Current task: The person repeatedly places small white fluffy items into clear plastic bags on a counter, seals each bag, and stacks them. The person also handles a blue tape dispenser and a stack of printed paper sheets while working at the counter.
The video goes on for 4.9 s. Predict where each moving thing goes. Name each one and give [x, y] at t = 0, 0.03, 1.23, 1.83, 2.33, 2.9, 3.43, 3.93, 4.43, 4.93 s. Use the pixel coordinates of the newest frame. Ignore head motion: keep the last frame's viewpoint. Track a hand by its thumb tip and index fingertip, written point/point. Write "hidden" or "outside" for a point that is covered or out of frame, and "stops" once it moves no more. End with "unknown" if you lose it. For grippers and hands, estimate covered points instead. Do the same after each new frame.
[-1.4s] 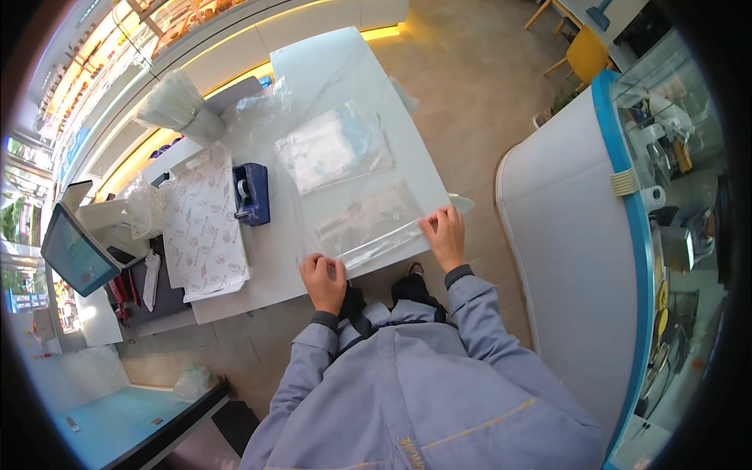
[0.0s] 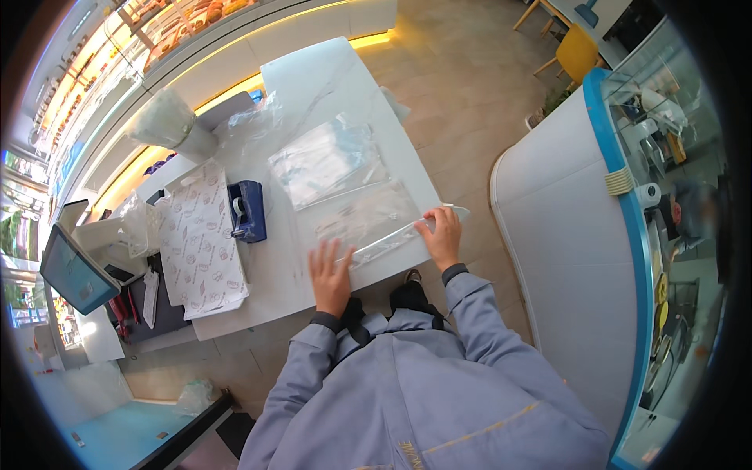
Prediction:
left hand: [343, 267]/[344, 246] [349, 267]/[353, 245] [357, 273]/[378, 248] [357, 272]/[378, 248] [359, 267]/[379, 244] [342, 284]/[358, 261] [367, 267]/[367, 251] [352, 254]/[354, 246] [349, 250]/[349, 239] [359, 250]/[366, 237]
right hand: [416, 224]/[427, 218] [416, 224]/[427, 218] [412, 224]/[414, 216] [416, 233]/[417, 220] [433, 219]/[426, 206] [401, 250]/[388, 239] [396, 251]/[386, 240] [395, 237]/[393, 231] [393, 230]/[395, 216] [368, 236]/[369, 232]

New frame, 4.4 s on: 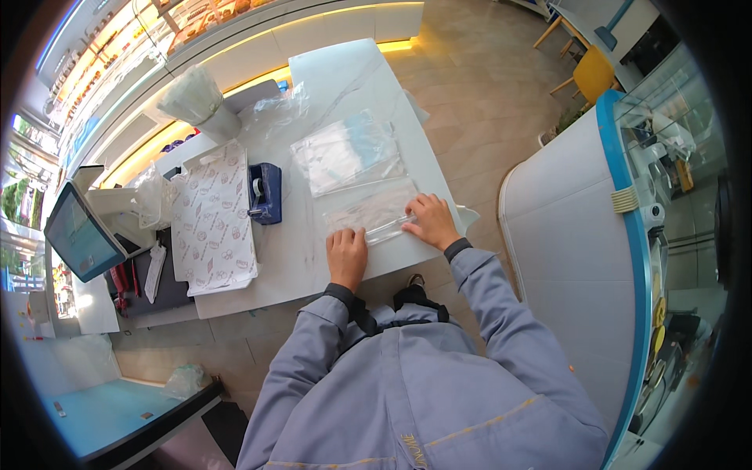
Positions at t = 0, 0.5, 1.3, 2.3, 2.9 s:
left hand: [361, 242]/[362, 231] [370, 243]/[378, 231] stops
right hand: [405, 227]/[408, 213] [380, 230]/[381, 226] [406, 220]/[404, 213] [416, 224]/[422, 204] [430, 219]/[426, 204]

